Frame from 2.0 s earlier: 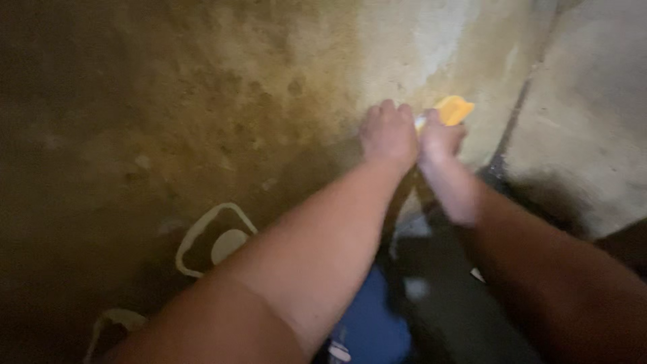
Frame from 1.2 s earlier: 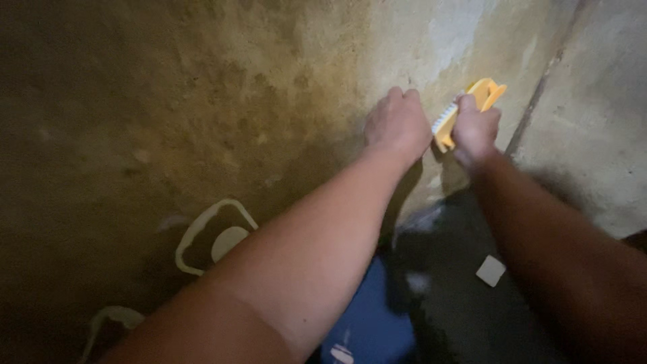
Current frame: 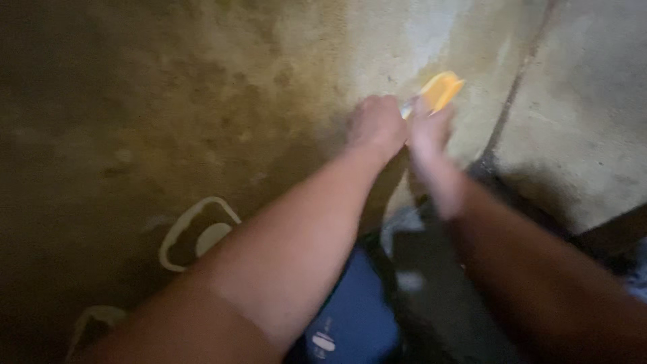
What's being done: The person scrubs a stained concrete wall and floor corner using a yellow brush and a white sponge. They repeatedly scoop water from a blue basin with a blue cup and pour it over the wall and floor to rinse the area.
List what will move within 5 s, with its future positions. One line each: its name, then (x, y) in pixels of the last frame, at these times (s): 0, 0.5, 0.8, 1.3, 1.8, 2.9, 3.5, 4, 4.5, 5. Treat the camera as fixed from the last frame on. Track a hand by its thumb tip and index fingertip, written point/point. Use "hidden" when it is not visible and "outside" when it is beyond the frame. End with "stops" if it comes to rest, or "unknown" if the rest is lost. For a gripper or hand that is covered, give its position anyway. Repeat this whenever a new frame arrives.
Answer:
yellow scrub brush: (432, 100) (438, 139) (403, 160) (421, 146) (427, 150) (451, 116) (449, 103) (425, 137) (458, 159) (451, 173)
left hand: (400, 117)/(394, 115) (400, 132)/(396, 122) (396, 128)/(392, 122) (396, 128)/(393, 122) (396, 132)/(392, 124) (391, 120)/(394, 117) (392, 122)/(395, 118) (392, 126)/(391, 119) (392, 144)/(390, 137) (397, 146)/(393, 135)
right hand: (418, 104)/(430, 108) (439, 121)/(435, 133) (407, 139)/(405, 141) (437, 131)/(426, 142) (428, 126)/(418, 135) (451, 101)/(454, 109) (444, 87)/(461, 96) (420, 129)/(428, 134) (462, 134)/(456, 142) (458, 147)/(454, 154)

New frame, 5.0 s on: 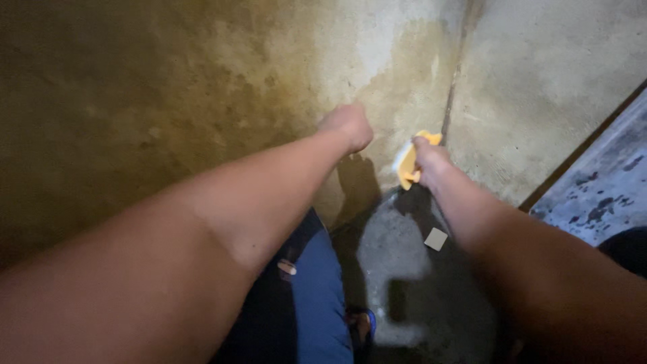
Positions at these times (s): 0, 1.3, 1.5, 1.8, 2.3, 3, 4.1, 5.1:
yellow scrub brush: (412, 159) (394, 157) (378, 160) (383, 167) (367, 171) (379, 176) (389, 143) (400, 166)
left hand: (360, 130)/(358, 123) (358, 142)/(356, 138) (361, 146)/(355, 141) stops
right hand: (415, 136)/(414, 143) (400, 138)/(396, 143) (379, 157)/(384, 159) (389, 152)/(387, 155) (376, 160)/(372, 161) (393, 159)/(389, 163) (392, 130)/(396, 134) (411, 151)/(402, 154)

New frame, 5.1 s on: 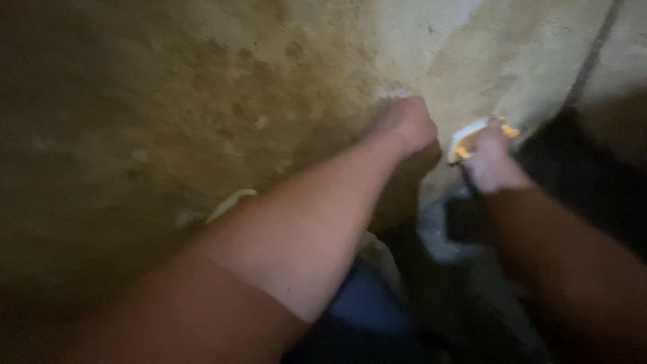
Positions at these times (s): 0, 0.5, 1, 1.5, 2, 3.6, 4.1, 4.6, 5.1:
yellow scrub brush: (477, 138) (472, 145) (461, 142) (471, 116) (447, 119) (427, 93) (462, 139) (452, 132) (490, 139)
left hand: (424, 125)/(420, 120) (422, 127)/(419, 118) (427, 128)/(422, 121) (435, 138)/(424, 123) (432, 126)/(416, 119) (409, 69)/(400, 94) (417, 103)/(409, 112) (431, 114)/(417, 117) (466, 116)/(464, 95)
right hand: (495, 116)/(480, 120) (494, 121)/(480, 125) (475, 127)/(462, 131) (479, 102)/(476, 105) (451, 105)/(469, 103) (436, 104)/(441, 94) (465, 117)/(470, 122) (439, 121)/(448, 123) (488, 124)/(489, 134)

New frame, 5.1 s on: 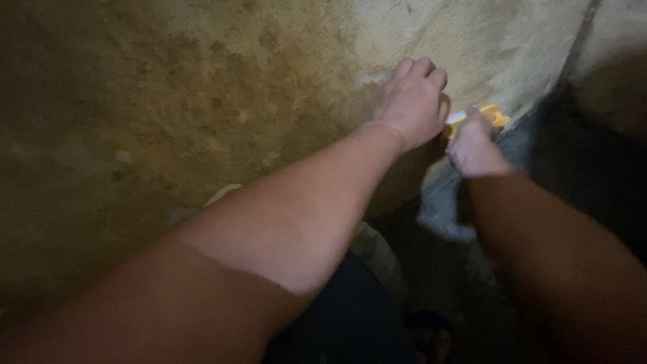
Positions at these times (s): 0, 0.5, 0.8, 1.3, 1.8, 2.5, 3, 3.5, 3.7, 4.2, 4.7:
yellow scrub brush: (473, 122) (441, 150) (447, 161) (464, 154) (460, 148) (459, 155) (464, 136) (462, 127) (468, 129) (470, 124) (467, 112)
left hand: (442, 105)/(439, 82) (429, 109)/(428, 87) (432, 107)/(432, 87) (434, 109)/(433, 90) (429, 109)/(428, 89) (430, 103)/(428, 90) (431, 106)/(431, 89) (432, 103)/(431, 90) (428, 100)/(426, 91) (416, 111)/(425, 95) (421, 109)/(427, 93)
right hand: (470, 108)/(473, 118) (434, 142)/(437, 142) (445, 147)/(435, 155) (438, 152)/(427, 158) (451, 136)/(440, 141) (437, 148)/(426, 148) (447, 138)/(437, 140) (455, 121)/(446, 123) (470, 103)/(462, 106) (479, 100)/(469, 107) (474, 91)/(468, 98)

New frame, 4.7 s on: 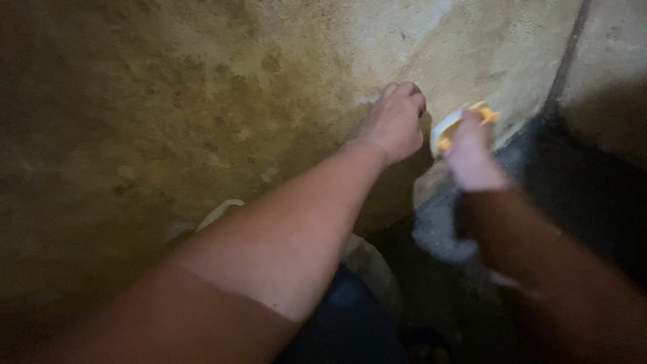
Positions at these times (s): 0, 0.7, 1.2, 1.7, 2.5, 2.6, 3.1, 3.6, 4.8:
yellow scrub brush: (461, 126) (469, 98) (467, 84) (460, 74) (472, 121) (470, 125) (474, 138) (465, 126) (428, 178)
right hand: (467, 106)/(461, 113) (463, 91)/(497, 94) (458, 81)/(498, 70) (450, 76)/(496, 55) (473, 101)/(489, 107) (470, 107)/(490, 114) (467, 101)/(489, 100) (468, 114)/(482, 116) (445, 165)/(438, 161)

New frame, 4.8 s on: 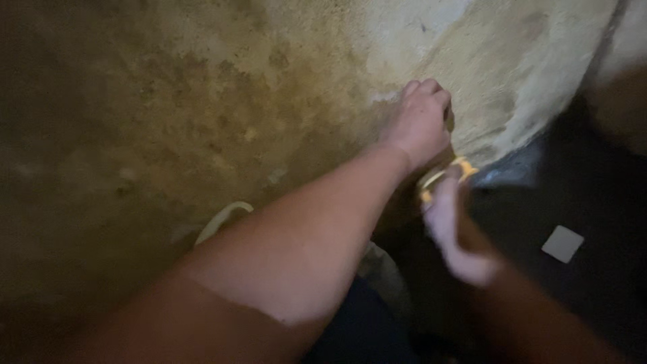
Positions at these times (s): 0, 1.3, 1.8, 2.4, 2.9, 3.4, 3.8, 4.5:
yellow scrub brush: (445, 180) (451, 188) (443, 200) (476, 176) (492, 164) (480, 169) (444, 204) (449, 190)
left hand: (438, 128)/(445, 120) (439, 134)/(445, 125) (437, 148)/(443, 139) (442, 164)/(456, 143) (436, 152)/(448, 128) stops
right hand: (463, 166)/(456, 162) (474, 180)/(461, 178) (465, 179)/(450, 177) (495, 154)/(478, 157) (503, 152)/(484, 158) (484, 154)/(481, 161) (453, 184)/(452, 188) (454, 183)/(460, 189)

